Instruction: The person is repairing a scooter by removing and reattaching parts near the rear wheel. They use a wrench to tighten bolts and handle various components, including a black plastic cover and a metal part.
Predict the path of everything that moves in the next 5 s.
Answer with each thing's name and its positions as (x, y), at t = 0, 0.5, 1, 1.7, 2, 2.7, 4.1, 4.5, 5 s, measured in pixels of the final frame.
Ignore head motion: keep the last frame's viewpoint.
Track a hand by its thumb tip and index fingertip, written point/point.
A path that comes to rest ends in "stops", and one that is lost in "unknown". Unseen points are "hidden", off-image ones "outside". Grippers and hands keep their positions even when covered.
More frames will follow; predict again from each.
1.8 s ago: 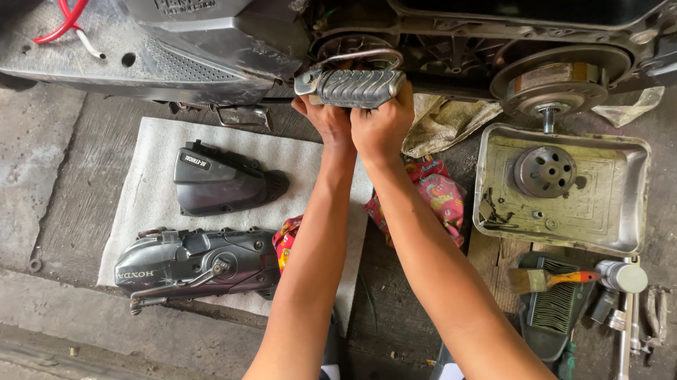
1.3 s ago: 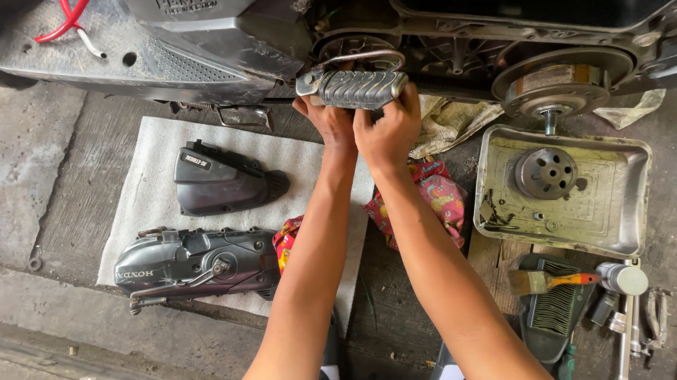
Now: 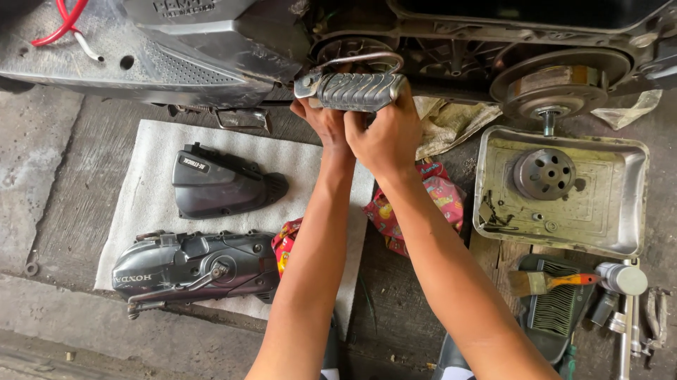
left hand: (331, 77)/(329, 64) (329, 81)/(324, 63) (332, 80)/(326, 68) (336, 76)/(326, 68) (331, 82)/(323, 64) (359, 96)/(354, 98) (404, 122)/(427, 115) (526, 235)/(516, 172) (478, 243)/(546, 236)
right hand: (356, 106)/(365, 91) (358, 112)/(363, 98) (353, 101)/(360, 98) (367, 118)/(375, 123) (357, 120)/(368, 123) (392, 91)/(400, 66) (395, 161)/(394, 127) (488, 186)/(468, 185) (451, 299)/(437, 263)

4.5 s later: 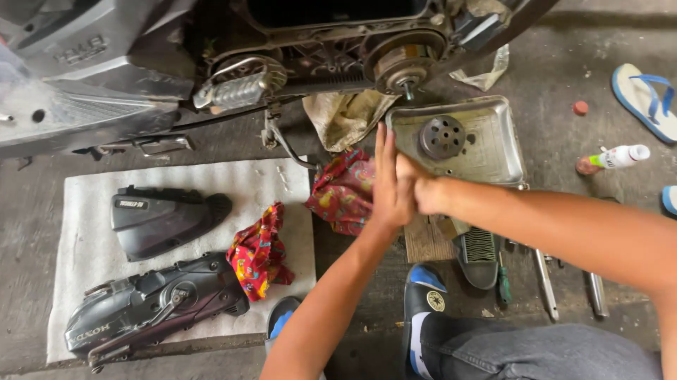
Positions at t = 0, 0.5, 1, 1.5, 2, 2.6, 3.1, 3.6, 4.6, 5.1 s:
round metal clutch bell with holes: (441, 137) (441, 137) (441, 137) (441, 137) (449, 137) (458, 128) (428, 120) (422, 121) (419, 76) (416, 71)
left hand: (410, 172)/(391, 129) (388, 193)/(435, 174) (395, 134)/(426, 143) (425, 146)/(429, 145) (438, 140)/(427, 136) (447, 139)/(427, 125) (421, 142)/(392, 122) (410, 134)/(393, 124) (412, 91)/(386, 70) (412, 86)/(385, 67)
right hand: (376, 145)/(372, 153) (379, 243)/(360, 218) (424, 164)/(420, 154) (471, 142)/(474, 138) (459, 140)/(469, 136) (473, 129)/(488, 116) (439, 141)/(461, 115) (428, 131)/(452, 117) (428, 93)/(450, 80) (426, 88)/(448, 74)

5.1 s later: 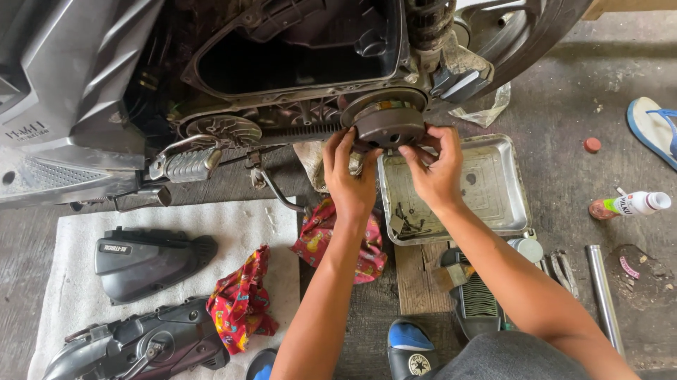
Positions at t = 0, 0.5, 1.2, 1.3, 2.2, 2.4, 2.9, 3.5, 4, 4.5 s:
small grease jar: (517, 248) (517, 248) (517, 248) (517, 248) (517, 248) (517, 248) (524, 252) (379, 262) (376, 257) (378, 253)
round silver jar lid: (529, 251) (529, 251) (529, 251) (529, 251) (529, 251) (529, 251) (515, 248) (394, 262) (388, 257) (393, 255)
left hand: (381, 147)/(352, 127) (378, 142)/(347, 127) (336, 166)/(338, 152) (348, 171)/(344, 144) (335, 157)/(336, 142) (321, 214)/(322, 201) (372, 258)/(375, 245) (368, 262)/(377, 246) (375, 247)/(384, 248) (368, 247)/(379, 240)
right hand: (401, 144)/(424, 129) (396, 135)/(420, 115) (411, 172)/(413, 171) (423, 155)/(423, 141) (442, 165)/(435, 160) (523, 183)/(525, 180) (515, 262)/(526, 237) (390, 260)/(392, 254) (384, 267)/(388, 241) (388, 271)/(391, 243)

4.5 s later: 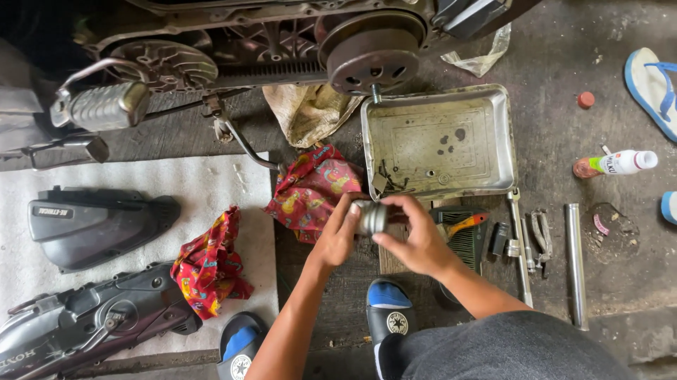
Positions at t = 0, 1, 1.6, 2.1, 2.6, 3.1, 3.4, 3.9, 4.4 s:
small grease jar: (362, 216) (343, 209) (349, 208) (348, 208) (316, 193) (340, 203) (356, 218) (365, 233) (355, 214)
round silver jar lid: (378, 218) (372, 242) (374, 244) (377, 243) (395, 187) (385, 205) (375, 218) (376, 232) (371, 213)
left hand: (350, 210)/(363, 202) (317, 191)/(342, 184) (324, 187)/(340, 182) (322, 188)/(346, 181) (294, 194)/(305, 181) (348, 222)/(333, 181) (364, 239)/(362, 194) (369, 252)/(365, 216) (366, 235)/(355, 199)
right hand: (372, 236)/(376, 205) (375, 258)/(353, 214) (378, 264)/(359, 217) (383, 262)/(368, 222) (394, 206)/(390, 127) (384, 221)/(387, 158) (378, 230)/(375, 192) (373, 237)/(398, 192) (372, 229)/(370, 180)

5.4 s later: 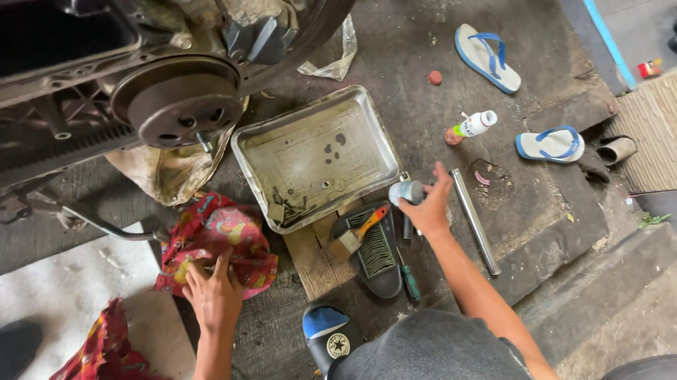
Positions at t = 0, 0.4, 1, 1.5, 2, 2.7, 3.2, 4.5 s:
pink patterned rag: (217, 243) (194, 254) (170, 273) (215, 257) (222, 270) (128, 330) stops
flat metal washer: (340, 186) (340, 186) (340, 186) (340, 186) (329, 182) (311, 174) (212, 160) (209, 146)
left hand: (230, 274)/(227, 250) (187, 293)/(177, 275) (174, 262)/(206, 257) (200, 266)/(209, 259) (171, 274)/(191, 270) (224, 207)/(230, 199) (204, 169)/(208, 164) (193, 154)/(198, 155)
right hand: (401, 201)/(439, 165) (374, 204)/(396, 167) (212, 292)/(203, 245) (232, 296)/(228, 300) (296, 214)/(307, 212) (315, 178)/(315, 170) (217, 163)/(222, 152) (326, 197)/(323, 186)

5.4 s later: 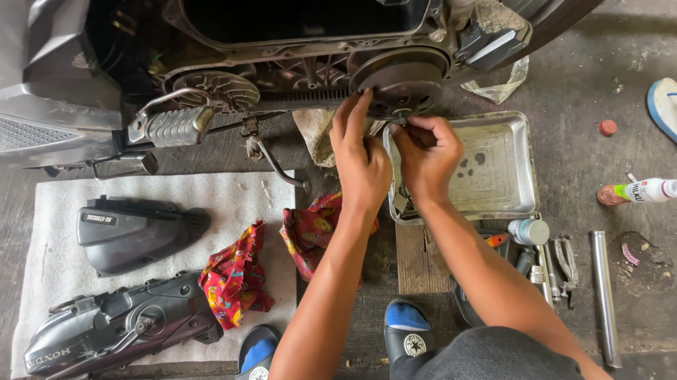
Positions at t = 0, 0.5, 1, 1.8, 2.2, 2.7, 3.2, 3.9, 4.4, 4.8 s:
left hand: (367, 141)/(371, 88) (374, 141)/(371, 85) (373, 147)/(366, 93) (377, 162)/(360, 110) (370, 161)/(356, 104) (362, 159)/(359, 97) (364, 130)/(384, 69) (373, 168)/(380, 144) (366, 162)/(364, 120) (362, 159)/(356, 102)
right hand: (394, 128)/(409, 120) (419, 116)/(404, 141) (413, 152)/(405, 125) (407, 168)/(403, 123) (408, 171)/(413, 115) (408, 153)/(407, 112) (395, 126)/(412, 124) (393, 115)/(404, 120) stops

